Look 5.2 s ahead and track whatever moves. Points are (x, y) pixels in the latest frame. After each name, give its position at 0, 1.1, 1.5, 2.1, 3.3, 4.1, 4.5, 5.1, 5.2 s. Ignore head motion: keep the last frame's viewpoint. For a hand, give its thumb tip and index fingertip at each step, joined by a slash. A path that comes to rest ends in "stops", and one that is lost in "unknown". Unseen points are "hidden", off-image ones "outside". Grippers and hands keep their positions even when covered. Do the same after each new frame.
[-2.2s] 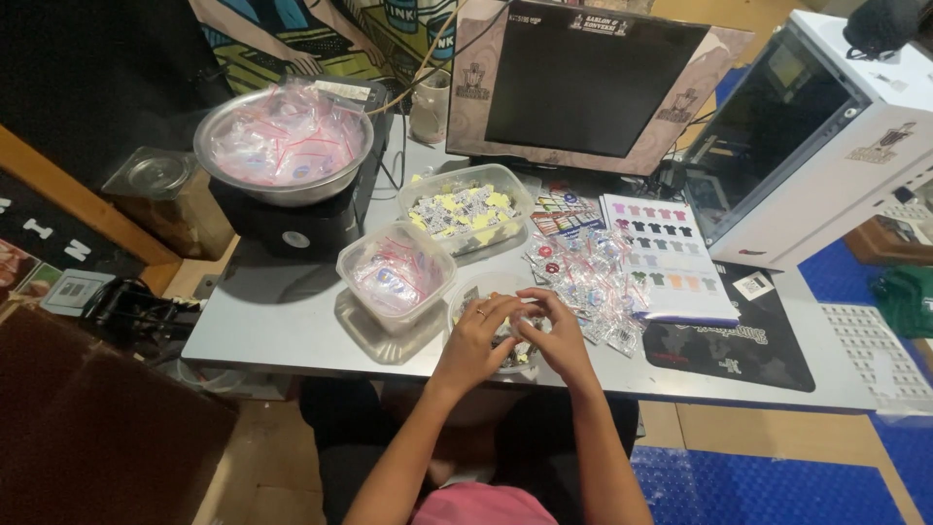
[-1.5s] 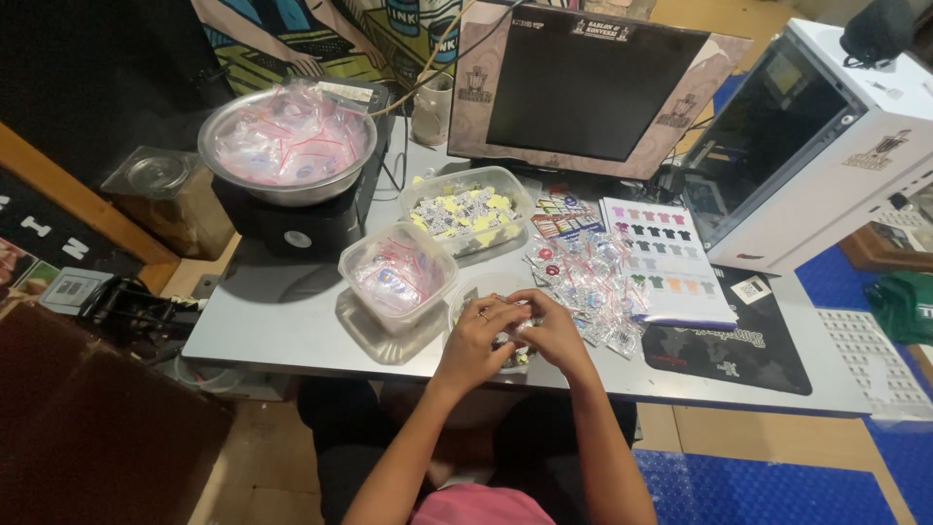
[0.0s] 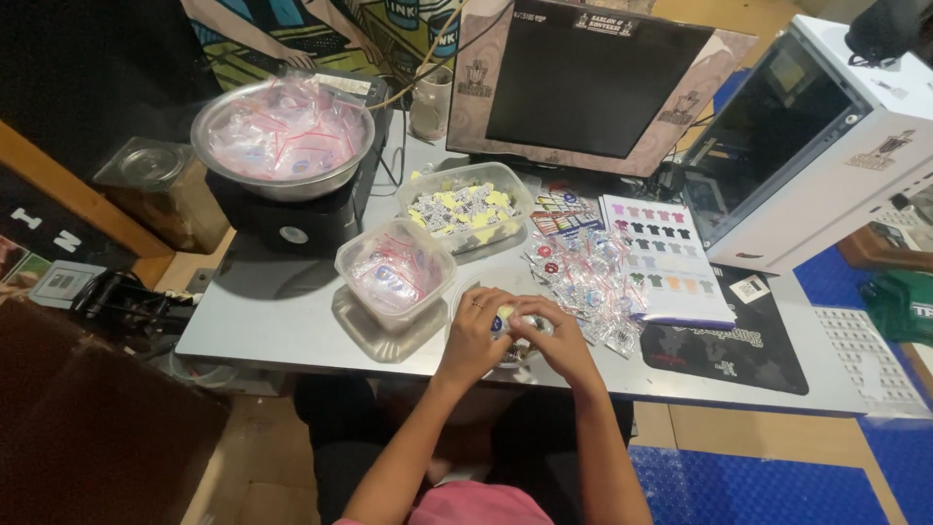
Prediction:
small clear zip bag with round blue item: (500, 325) (484, 328) (493, 328) (503, 330) (509, 336) (506, 336) (474, 331) stops
small blue and white sticker: hidden (561, 322) (538, 313) (522, 324) hidden hidden hidden hidden hidden
left hand: (517, 326)/(514, 302) (511, 340)/(498, 307) (519, 339)/(508, 306) (524, 347)/(517, 313) (530, 353)/(527, 323) (526, 356)/(525, 323) (502, 345)/(486, 311) stops
right hand: (507, 325)/(508, 318) (535, 329)/(535, 319) (537, 320)/(532, 303) (528, 331)/(526, 322) (521, 338)/(522, 315) (516, 338)/(516, 314) (514, 327)/(511, 315) (511, 322)/(509, 316) (515, 321)/(510, 308)

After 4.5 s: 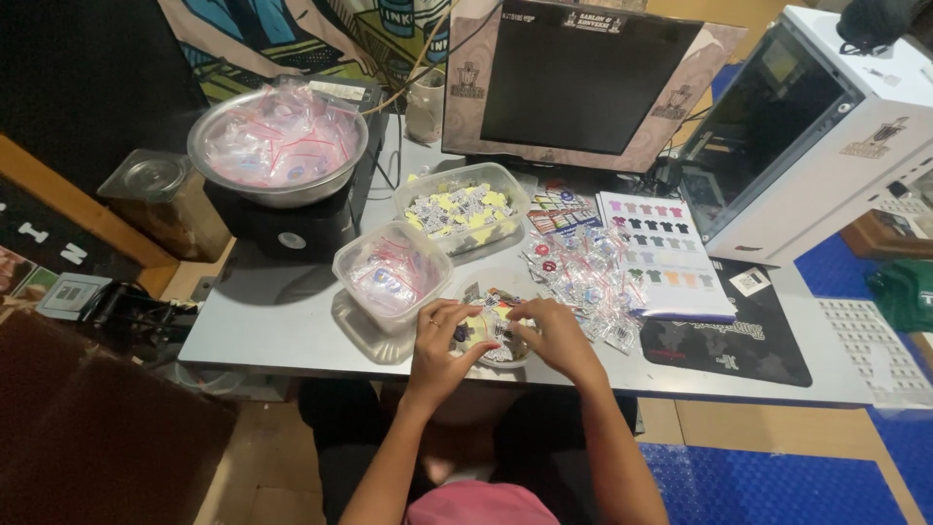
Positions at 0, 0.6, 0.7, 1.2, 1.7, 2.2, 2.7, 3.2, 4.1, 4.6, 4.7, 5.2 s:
small clear zip bag with round blue item: (469, 331) (466, 334) (468, 334) (484, 334) (495, 333) (500, 337) (502, 340) stops
small printed sticker: hidden hidden (504, 305) (529, 310) (518, 323) (510, 332) hidden hidden hidden hidden hidden hidden
left hand: (497, 345)/(480, 311) (491, 346)/(478, 312) (493, 345)/(479, 311) (508, 344)/(494, 312) (515, 347)/(502, 314) (515, 354)/(511, 321) (514, 356)/(515, 322) (517, 357)/(515, 324) (490, 331)/(477, 300) (488, 337)/(475, 318) stops
right hand: (510, 326)/(507, 314) (507, 321)/(505, 315) (511, 320)/(506, 308) (527, 313)/(531, 307) (519, 329)/(525, 320) (519, 340)/(514, 331) (512, 341)/(521, 321) (516, 343)/(521, 319) (520, 341)/(527, 313) (521, 341)/(533, 319) (517, 342)/(532, 320) (518, 348)/(530, 321)

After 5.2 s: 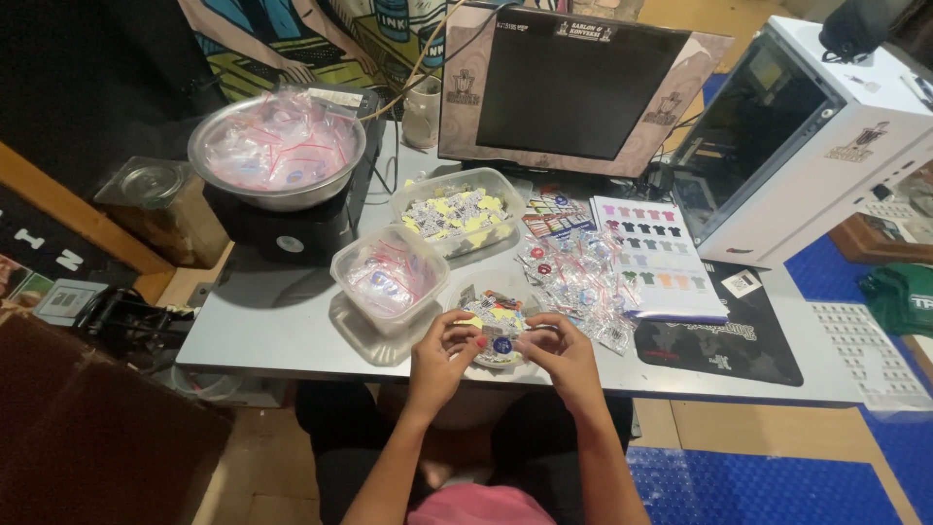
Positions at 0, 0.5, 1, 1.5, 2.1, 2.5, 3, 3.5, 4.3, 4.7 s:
small clear zip bag with round blue item: (501, 346) (501, 338) (496, 345) (484, 332) (482, 333) (484, 333) (492, 335) (496, 342) (491, 344) (488, 342)
left hand: (485, 339)/(470, 316) (486, 333)/(476, 316) (510, 356)/(510, 325) (504, 344)/(489, 310) (500, 340)/(486, 309) (503, 341)/(492, 309) (507, 348)/(500, 315) (510, 354)/(508, 324) (489, 344)/(475, 305) (492, 350)/(479, 311)
right hand: (514, 348)/(526, 322) (512, 339)/(521, 315) (504, 343)/(510, 318) (514, 316)/(512, 301) (504, 335)/(506, 326) (523, 313)/(527, 304) (514, 330)/(520, 323) (506, 342)/(519, 331) (504, 348)/(531, 323) (506, 351)/(517, 325)

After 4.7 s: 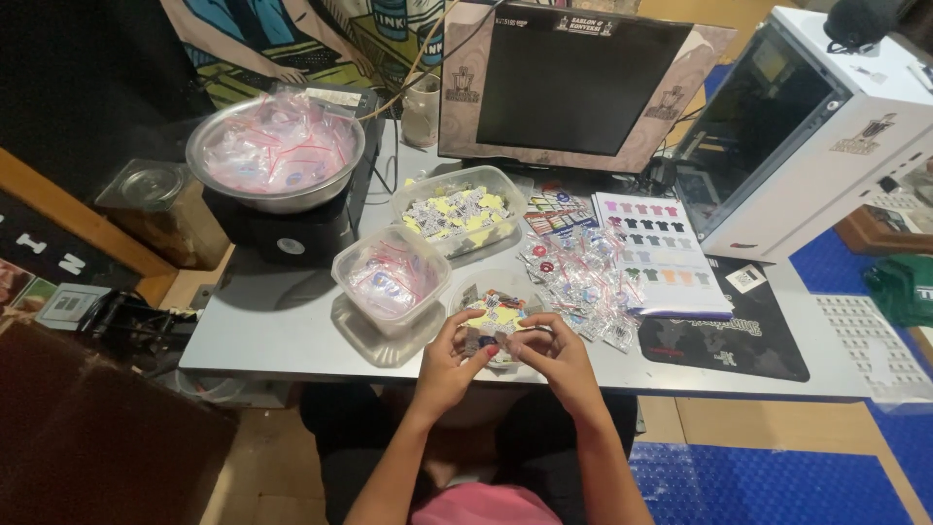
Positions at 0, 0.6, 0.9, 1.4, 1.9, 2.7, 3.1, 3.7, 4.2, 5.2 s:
small clear zip bag with round blue item: (491, 343) (498, 347) (496, 346) (500, 352) (498, 350) (487, 353) (464, 342) (467, 343) (470, 344) (491, 342)
small dark printed sticker: hidden hidden hidden hidden hidden hidden hidden hidden (531, 311) (520, 334)
left hand: (496, 351)/(482, 311) (488, 344)/(484, 317) (485, 341)/(484, 320) (486, 347)/(489, 337) (482, 343)/(484, 335) (505, 366)/(495, 330) (482, 348)/(470, 318) (489, 351)/(474, 319) (494, 350)/(479, 318) (508, 353)/(496, 321)
right hand: (509, 352)/(520, 325) (512, 350)/(525, 328) (512, 355)/(520, 325) (517, 356)/(526, 330) (513, 354)/(518, 334) (499, 347)/(499, 322) (493, 358)/(487, 328) (504, 317)/(511, 318) (519, 315)/(516, 290) (512, 343)/(519, 344)

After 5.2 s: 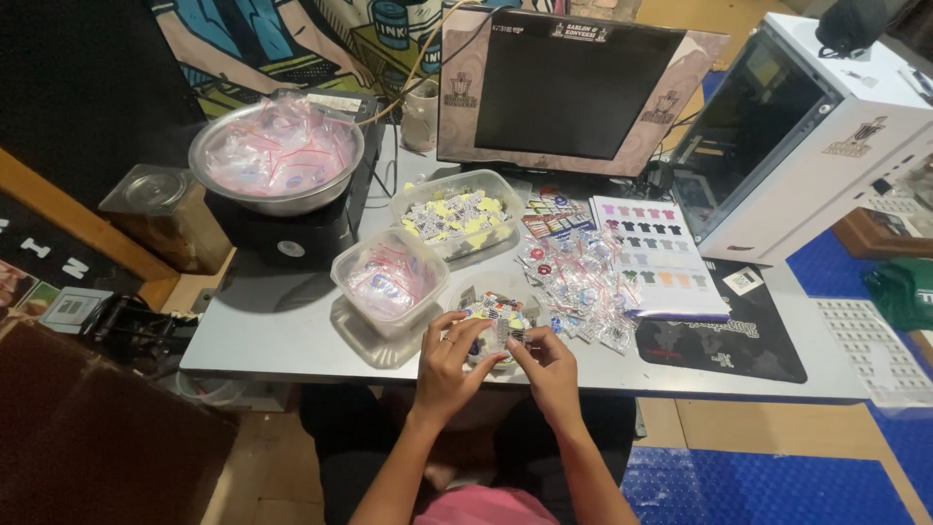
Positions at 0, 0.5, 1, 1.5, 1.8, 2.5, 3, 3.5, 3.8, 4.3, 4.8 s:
small clear zip bag with round blue item: (487, 343) (493, 347) (498, 354) (494, 347) (495, 352) (498, 355) (499, 355) (500, 358) (503, 359) (499, 358) (496, 370)
left hand: (504, 354)/(492, 322) (506, 358)/(498, 328) (510, 362)/(506, 334) (491, 350)/(469, 306) (486, 350)/(471, 311) (489, 349)/(482, 312) (487, 351)/(488, 326) (482, 344)/(483, 346) (487, 346)/(486, 344) (485, 346)/(486, 334) (514, 382)/(514, 347)
right hand: (508, 344)/(516, 345) (514, 340)/(518, 329) (509, 352)/(517, 347) (515, 351)/(537, 338) (507, 359)/(530, 343) (512, 359)/(519, 338) (514, 356)/(515, 345) (515, 356)/(517, 344) (512, 358)/(518, 346) (512, 355)/(511, 347) (503, 365)/(500, 356)

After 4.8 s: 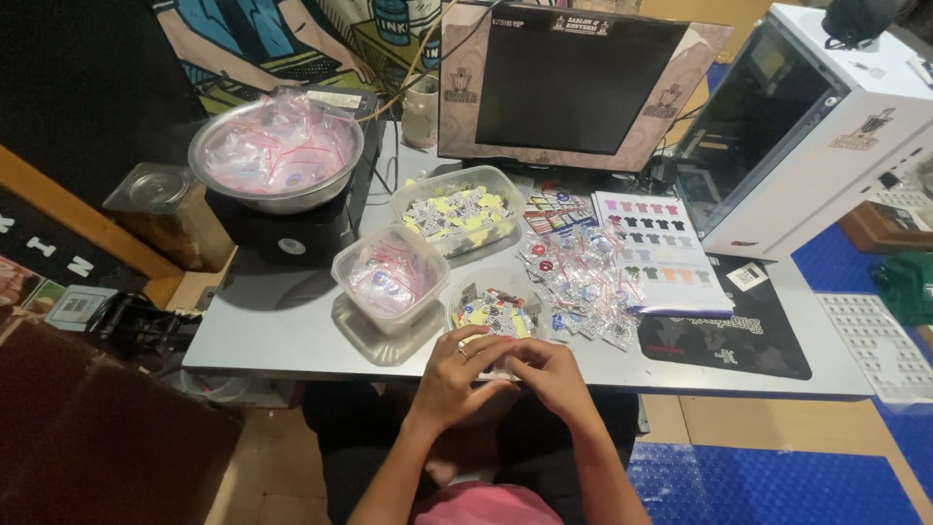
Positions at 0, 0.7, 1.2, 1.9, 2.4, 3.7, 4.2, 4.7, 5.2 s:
small clear zip bag with round blue item: (496, 367) (465, 341) (468, 343) (486, 346) (492, 353) (496, 352) (493, 353) (496, 359) (497, 361)
left hand: (514, 379)/(513, 345) (489, 354)/(474, 320) (488, 355)/(477, 321) (505, 357)/(495, 324) (505, 363)/(506, 333) (487, 351)/(476, 317) (481, 347)/(481, 325) (487, 351)/(492, 335) (488, 354)/(491, 337)
right hand: (504, 363)/(500, 353) (499, 344)/(494, 317) (509, 329)/(507, 318) (509, 337)/(522, 334) (500, 355)/(509, 345) (515, 354)/(523, 330) (508, 359)/(513, 340) (508, 357)/(515, 333) (508, 368)/(515, 330)

